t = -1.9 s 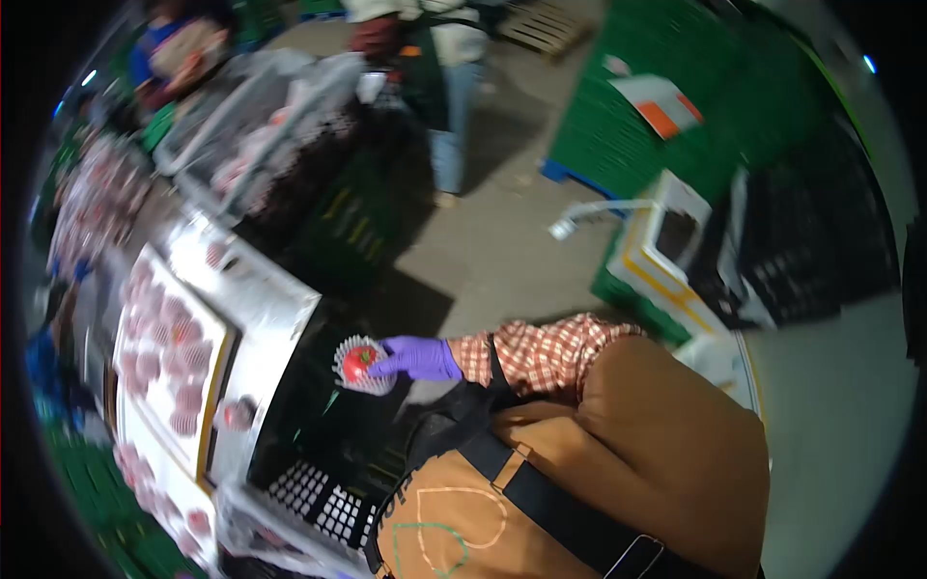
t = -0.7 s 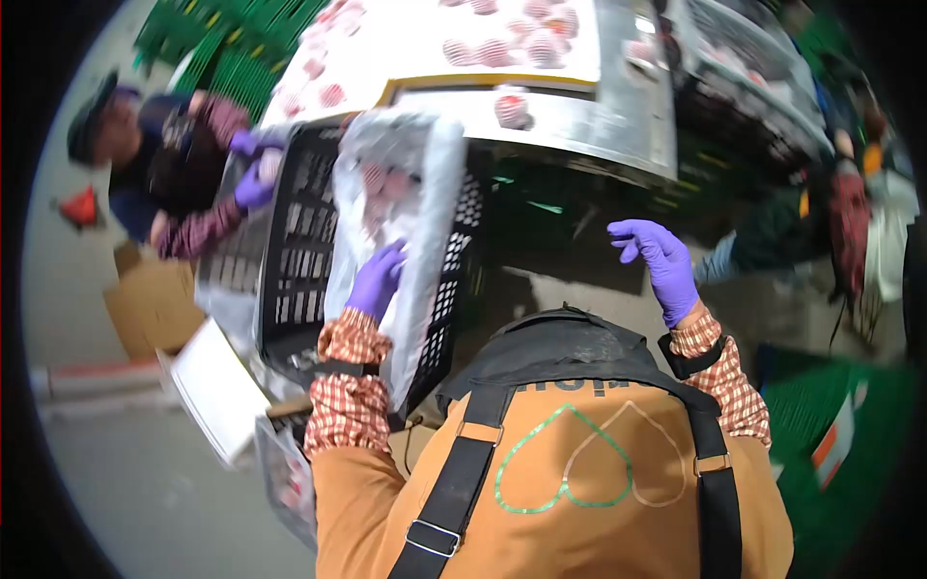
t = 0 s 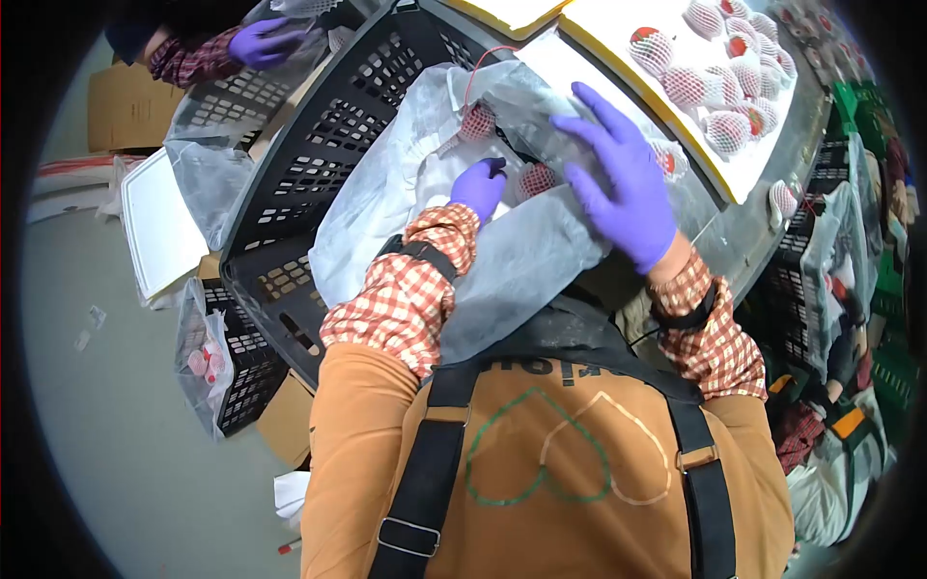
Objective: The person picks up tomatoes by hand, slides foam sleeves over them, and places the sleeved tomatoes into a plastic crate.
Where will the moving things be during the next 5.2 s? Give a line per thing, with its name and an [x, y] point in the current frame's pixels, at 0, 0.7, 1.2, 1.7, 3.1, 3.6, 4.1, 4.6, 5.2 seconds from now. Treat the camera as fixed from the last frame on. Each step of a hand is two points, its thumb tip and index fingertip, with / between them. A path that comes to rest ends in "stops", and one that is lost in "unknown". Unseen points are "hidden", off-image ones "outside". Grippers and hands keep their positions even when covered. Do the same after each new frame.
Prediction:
tomato in white foam net: [536, 179] [489, 172] [342, 314] [496, 291] hidden hidden hidden hidden hidden
tomato in white foam net: hidden hidden hidden hidden hidden [468, 128] [454, 138] [409, 248] [403, 242]
translucent plastic liner bag: [463, 217] [454, 231] [463, 227] [463, 227] [463, 227] [463, 227] [474, 212] [461, 196] [461, 196]
left hand: [504, 180]/[500, 166] [487, 200]/[475, 153] [405, 281]/[341, 251] [498, 285]/[431, 218] [464, 165]/[466, 141] [457, 122]/[441, 112] [463, 148]/[443, 132] [391, 270]/[388, 210] [432, 302]/[358, 221]
right hand: [579, 167]/[568, 122] [590, 182]/[567, 138] [406, 281]/[392, 210] [472, 321]/[500, 186] [677, 387]/[686, 363] [568, 279]/[536, 244] [621, 219]/[581, 178] [475, 296]/[441, 190] [443, 218]/[421, 190]

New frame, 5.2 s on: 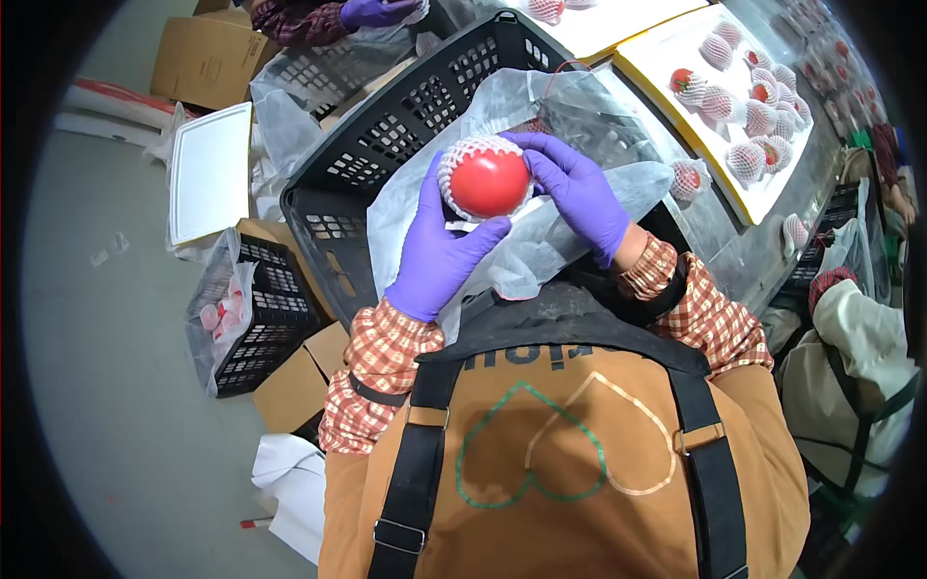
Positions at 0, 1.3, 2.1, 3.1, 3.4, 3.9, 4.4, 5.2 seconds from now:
tomato in white foam net: [487, 178] [463, 209] [266, 294] hidden hidden hidden hidden hidden
red tomato: hidden [533, 140] [533, 140] [533, 140] [537, 140] [544, 140] [505, 163] [406, 215]
white foam net sleeve: hidden [533, 140] [533, 140] [533, 140] [537, 140] [544, 140] [519, 156] [492, 204]
translucent plastic liner bag: [514, 203] [514, 203] [514, 203] [525, 209] [533, 186] [528, 190] [506, 188] [506, 188]
left hand: [507, 221]/[450, 158] [502, 235]/[419, 166] [253, 302]/[250, 284] [522, 191]/[534, 170] [550, 157]/[534, 140] [562, 163]/[537, 140] [522, 210]/[499, 139] [354, 203]/[411, 171]
right hand: [526, 161]/[508, 142] [502, 195]/[480, 182] [449, 244]/[436, 216] [605, 165]/[581, 145] [626, 166]/[602, 152] [610, 162]/[589, 132] [515, 157]/[497, 140] [547, 182]/[506, 169]

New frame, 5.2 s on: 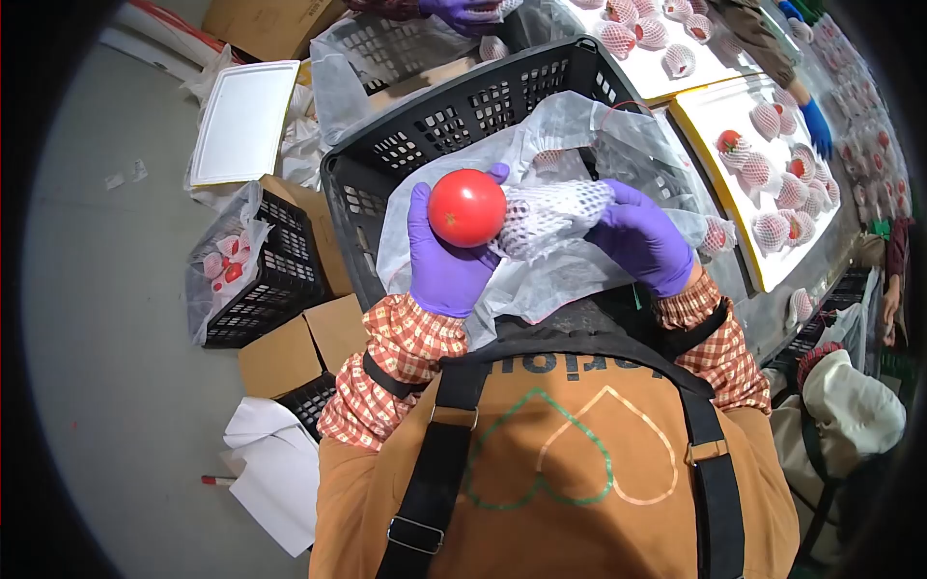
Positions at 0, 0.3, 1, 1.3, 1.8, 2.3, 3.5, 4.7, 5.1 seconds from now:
red tomato: [466, 207] [478, 209] [520, 215] [567, 216] [639, 216] [711, 124] hidden hidden hidden
white foam net sleeve: [553, 217] [560, 222] [596, 179] [597, 172] [599, 210] [707, 127] hidden hidden hidden
tomato in white foam net: [549, 156] [549, 156] [549, 156] hidden hidden hidden [571, 179] [508, 229] [490, 235]
left hand: [419, 183]/[480, 167] [422, 178]/[490, 177] [543, 248]/[525, 187] [559, 233]/[549, 188] [596, 204]/[611, 189] [699, 187]/[705, 135] [576, 206]/[573, 160] [521, 255]/[472, 155] [501, 278]/[461, 198]
right hand: [609, 209]/[570, 187] [623, 204]/[571, 178] [606, 209]/[603, 165] [560, 257]/[584, 177] [684, 199]/[625, 187] [703, 131]/[707, 99] [668, 200]/[661, 156] [516, 240]/[502, 193] [487, 266]/[475, 198]

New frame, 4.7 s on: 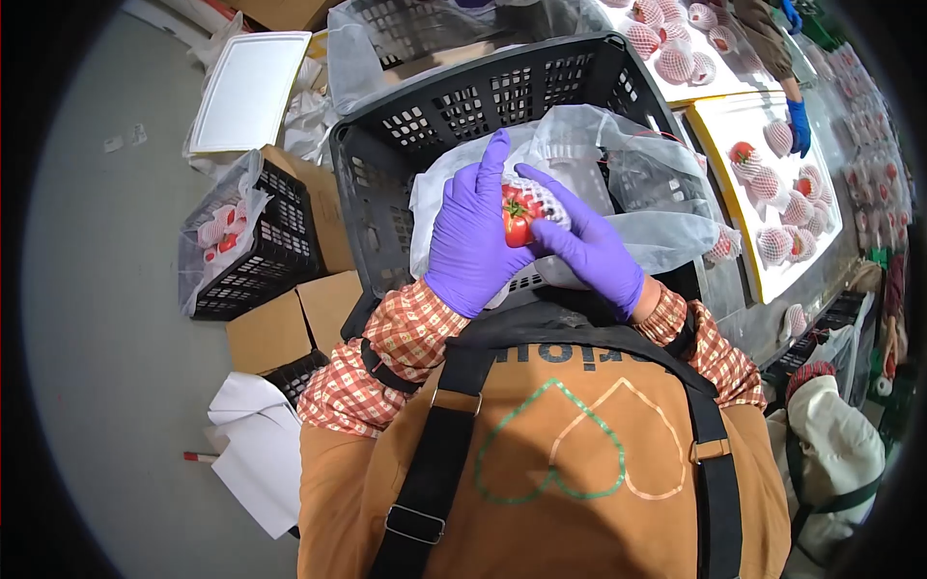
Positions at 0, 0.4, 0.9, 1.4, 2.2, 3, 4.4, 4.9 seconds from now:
tomato in white foam net: [527, 214] [502, 219] [240, 225] hidden hidden hidden hidden hidden
red tomato: hidden hidden hidden hidden hidden [599, 178] [631, 184] [563, 163]
white foam net sleeve: hidden hidden hidden hidden hidden [599, 178] [652, 162] [644, 201]
translucent plastic liner bag: [565, 195] [565, 195] [565, 195] [565, 195] [589, 196] [578, 205] stops
left hand: [537, 242]/[500, 133] [516, 264]/[482, 178] [259, 222]/[219, 211] [450, 164]/[465, 147] [570, 158]/[552, 152] [562, 175]/[560, 164] [652, 225]/[622, 136] [508, 121]/[596, 145]
right hand: [538, 226]/[525, 176] [504, 250]/[495, 180] [504, 262]/[483, 224] [530, 253]/[513, 223] [671, 228]/[653, 208] [653, 219]/[645, 186] [665, 217]/[675, 154] [697, 215]/[673, 173]

